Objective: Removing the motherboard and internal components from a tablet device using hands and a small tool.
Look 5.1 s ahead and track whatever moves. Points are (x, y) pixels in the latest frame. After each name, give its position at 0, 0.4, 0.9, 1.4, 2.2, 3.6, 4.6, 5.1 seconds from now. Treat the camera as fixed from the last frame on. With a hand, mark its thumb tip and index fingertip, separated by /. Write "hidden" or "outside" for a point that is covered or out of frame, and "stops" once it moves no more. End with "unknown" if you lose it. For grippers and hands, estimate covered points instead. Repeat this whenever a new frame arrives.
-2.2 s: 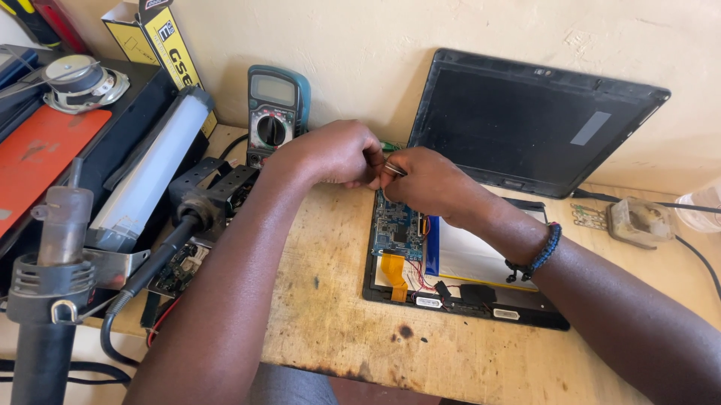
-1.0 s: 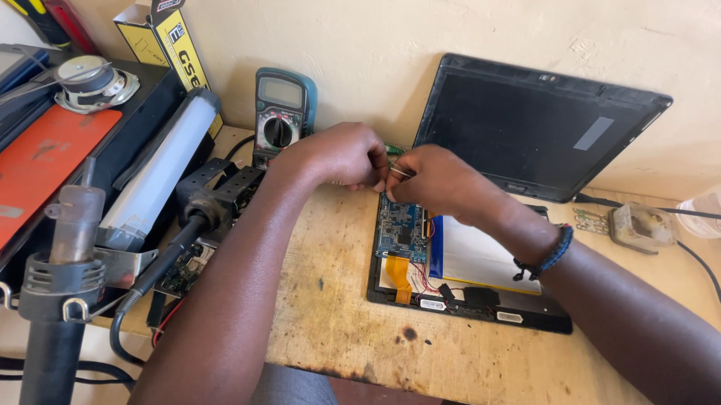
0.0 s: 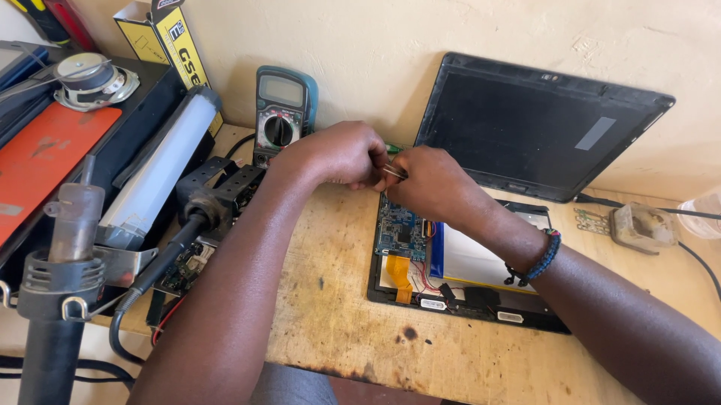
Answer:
metal tweezers: (394, 171) (396, 169) (394, 170) (411, 159) (417, 174) (405, 185) stops
left hand: (367, 180)/(380, 185) (367, 180)/(382, 187) (365, 177)/(383, 187) (377, 188)/(381, 188) (381, 188)/(379, 188) stops
right hand: (385, 185)/(387, 189) (388, 188)/(390, 193) (387, 186)/(386, 191) (411, 177)/(404, 183) (427, 164)/(412, 165) (419, 182)/(402, 178) stops

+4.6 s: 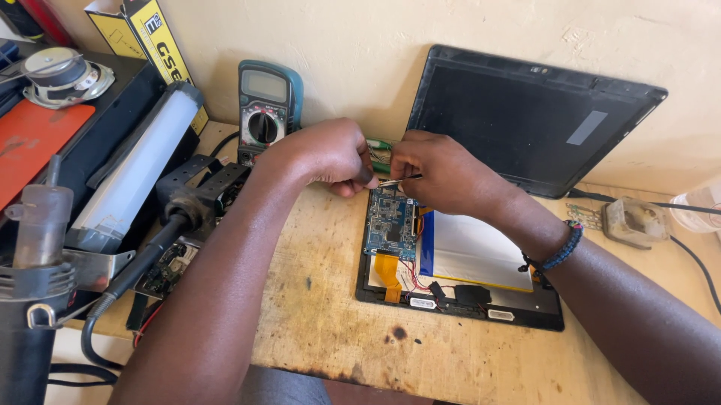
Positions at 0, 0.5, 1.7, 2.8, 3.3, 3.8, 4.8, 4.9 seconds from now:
metal tweezers: (393, 182) (394, 182) (404, 182) (405, 175) (395, 175) (383, 175) (432, 171) (431, 173)
right hand: (406, 180)/(392, 176) (407, 181)/(392, 177) (406, 181)/(382, 178) (406, 174)/(396, 178) (384, 177)/(379, 175) (387, 175)/(385, 175) (424, 171)/(437, 190) (421, 173)/(433, 192)

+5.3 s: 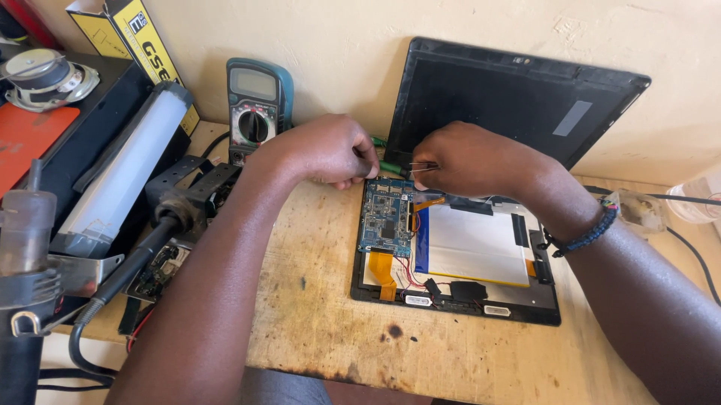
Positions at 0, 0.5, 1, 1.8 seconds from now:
left hand: (371, 178)/(375, 177) (367, 179)/(373, 176) (376, 172)/(380, 177) (373, 162)/(384, 178)
right hand: (413, 170)/(425, 187) (416, 169)/(422, 185) (428, 175)/(412, 184) (391, 236)/(404, 195)

